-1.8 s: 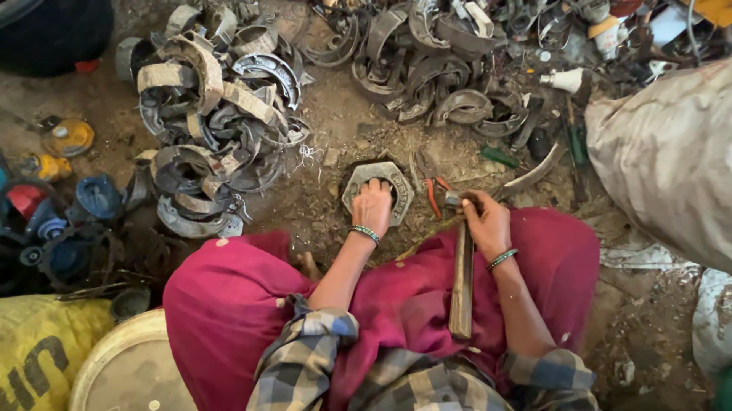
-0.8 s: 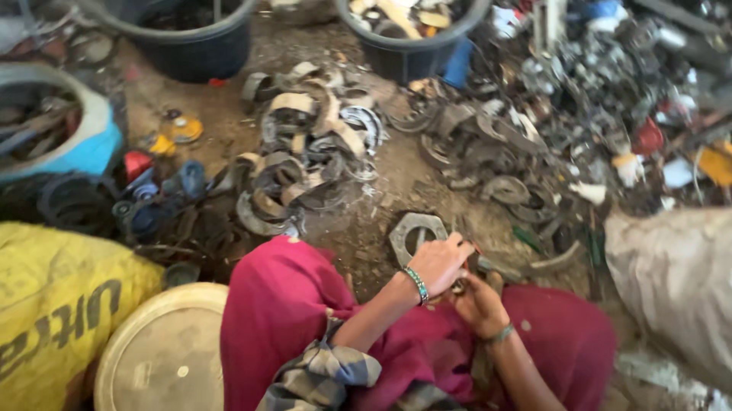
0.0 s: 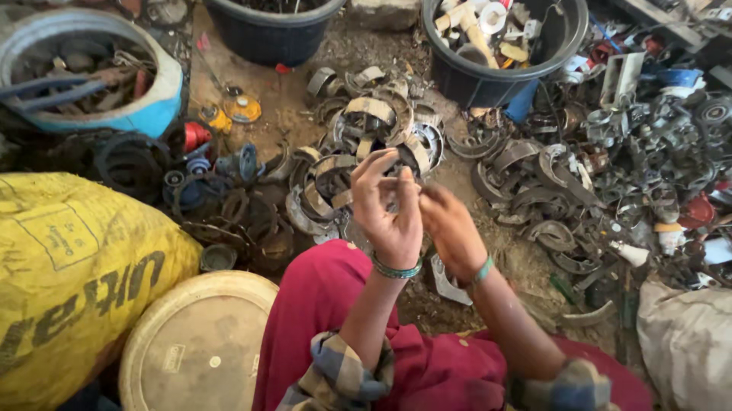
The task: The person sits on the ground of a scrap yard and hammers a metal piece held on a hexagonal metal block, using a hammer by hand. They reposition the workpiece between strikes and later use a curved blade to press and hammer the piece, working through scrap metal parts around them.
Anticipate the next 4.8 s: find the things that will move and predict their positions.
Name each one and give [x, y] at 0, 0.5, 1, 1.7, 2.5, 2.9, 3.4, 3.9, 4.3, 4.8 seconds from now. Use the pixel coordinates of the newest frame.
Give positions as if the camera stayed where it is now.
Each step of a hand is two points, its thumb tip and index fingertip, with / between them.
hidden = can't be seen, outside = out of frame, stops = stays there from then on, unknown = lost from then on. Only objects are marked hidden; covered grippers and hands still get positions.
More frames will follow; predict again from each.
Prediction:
dark curved brake shoe: [554, 233] [554, 233] [554, 233] [564, 226] [502, 271] [487, 286] [468, 304] [449, 323] stops
grey curved brake shoe: hidden hidden hidden hidden hidden hidden hidden [535, 239] [549, 281] [563, 288]
left hand: [405, 171]/[389, 154] [423, 176]/[410, 155] [451, 189]/[443, 171] [456, 196]/[450, 181] [496, 277]/[488, 258] [465, 292]/[463, 294] [479, 288]/[475, 287] [528, 246]/[528, 215] [535, 284]/[544, 265] [539, 278]/[552, 263]
right hand: [423, 200]/[413, 189] [535, 270]/[528, 261] [531, 226]/[526, 228] [561, 213]/[553, 210] [496, 307]/[493, 297] [526, 265]/[523, 257] [505, 179]/[504, 178] [570, 245]/[553, 236] [580, 312]/[571, 297] [592, 326]/[581, 309]

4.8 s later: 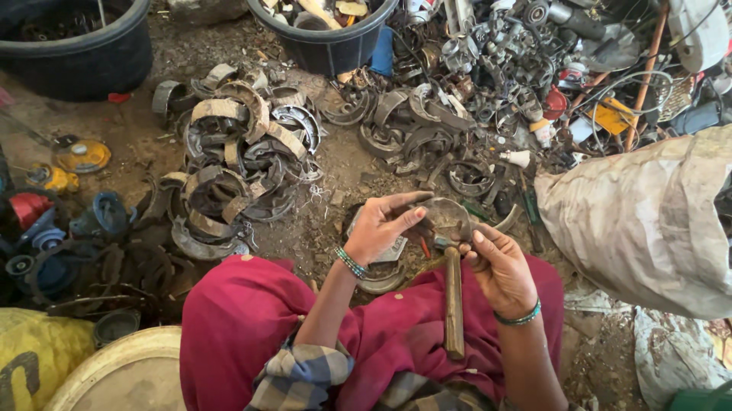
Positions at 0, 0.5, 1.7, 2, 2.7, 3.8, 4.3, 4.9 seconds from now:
wooden-handled hammer: [453, 292] [453, 292] [453, 292] [453, 293] [449, 284] [443, 288] [497, 245] [521, 242]
dark curved brake shoe: [381, 283] [381, 283] [381, 283] [390, 283] hidden [397, 231] stops
left hand: [420, 213]/[429, 195] [429, 227]/[438, 202] [338, 191]/[331, 169] [384, 254]/[383, 254] [392, 281]/[385, 275] [381, 244]/[381, 247] stops
right hand: [480, 236]/[468, 225] [480, 234]/[472, 227] [444, 251]/[435, 243] [447, 272]/[454, 256] [442, 267]/[455, 247] [433, 263]/[431, 265] [472, 254]/[485, 242] [488, 252]/[501, 239]

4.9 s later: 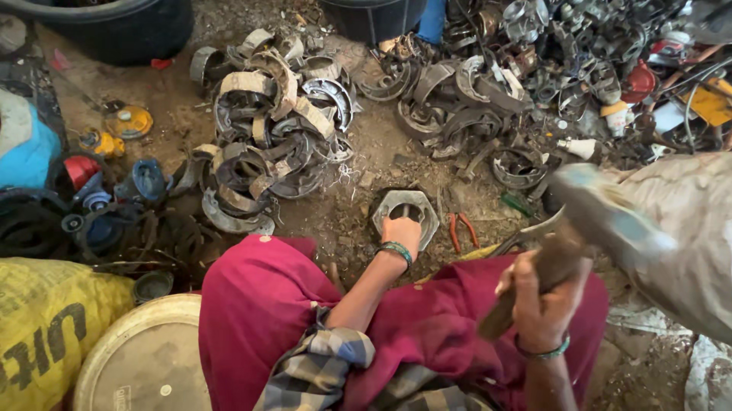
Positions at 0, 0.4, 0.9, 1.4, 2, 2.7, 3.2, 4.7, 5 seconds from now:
wooden-handled hammer: [557, 257] [454, 269] [510, 253] [582, 263] [498, 273] [485, 276] [508, 265] [508, 266] [473, 291]
right hand: [516, 264]/[534, 251] [438, 257]/[455, 239] [479, 250]/[481, 248] [553, 264]/[561, 251] [485, 272]/[491, 269] [470, 271]/[475, 271] [480, 268]/[487, 262] [480, 272]/[480, 271] [463, 286]/[467, 286]

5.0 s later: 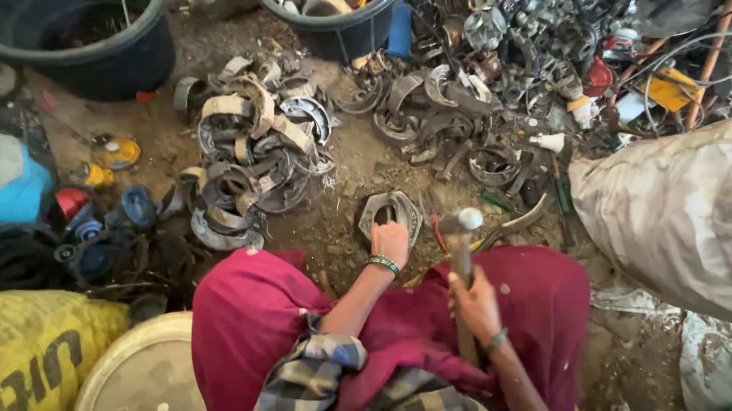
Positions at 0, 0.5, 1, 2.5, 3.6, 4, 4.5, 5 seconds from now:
wooden-handled hammer: [462, 280] [521, 255] [470, 258] [480, 249] [469, 246] [458, 284] stops
left hand: [402, 236]/[401, 238] [396, 238]/[396, 240] [396, 241]/[395, 242] [399, 241]/[396, 240] [398, 237]/[397, 241] [393, 236]/[393, 236] [406, 212]/[401, 216] [405, 208]/[378, 183]
right hand: [452, 275]/[456, 276] [494, 266]/[502, 254] [457, 265]/[462, 257] [468, 256]/[471, 255] [484, 250]/[472, 250] [448, 275]/[448, 279] stops

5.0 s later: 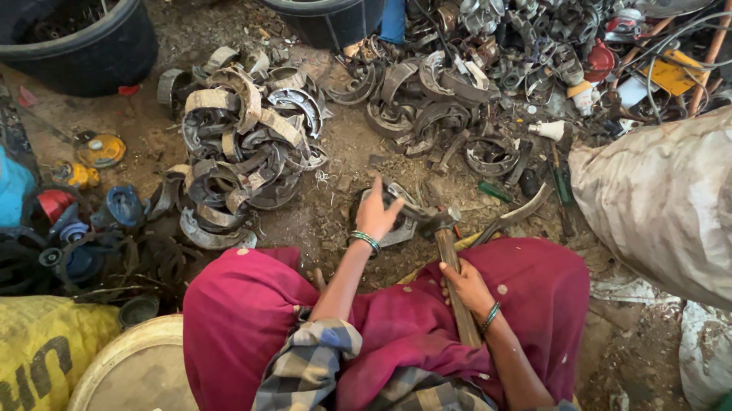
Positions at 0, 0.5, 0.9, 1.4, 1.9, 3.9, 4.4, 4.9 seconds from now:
wooden-handled hammer: [453, 274] [453, 273] [451, 270] [452, 268] [459, 265] [452, 252] [594, 227] [457, 262]
left hand: [403, 200]/[376, 175] [406, 220]/[375, 175] [394, 215]/[396, 204] [402, 228]/[395, 219] [392, 228]/[392, 227] [396, 233]/[397, 236] stops
right hand: [442, 265]/[443, 268] [442, 264]/[442, 266] [441, 261]/[441, 265] [440, 259]/[442, 264] [447, 266]/[454, 260] [440, 253]/[455, 251] [545, 254]/[548, 234] [451, 264]/[453, 262]

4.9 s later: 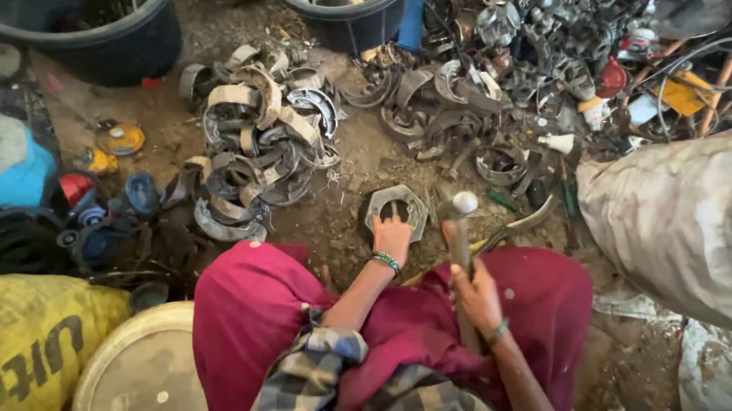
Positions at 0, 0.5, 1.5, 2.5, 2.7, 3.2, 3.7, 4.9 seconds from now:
wooden-handled hammer: [461, 265] [489, 249] [459, 265] [469, 271] [519, 252] [454, 266] [613, 249] [458, 264]
left hand: [403, 238]/[404, 237] [406, 237]/[406, 238] [408, 237]/[408, 236] [403, 237]/[401, 234] [405, 238]/[404, 231] [408, 237]/[406, 239] [407, 247]/[406, 244] [396, 199]/[398, 202]
right hand: [455, 267]/[457, 265] [468, 265]/[465, 261] [449, 265]/[455, 264] [465, 269]/[464, 267] [509, 272]/[507, 254] [450, 264]/[451, 265] [539, 263]/[535, 255] [451, 259]/[449, 266]

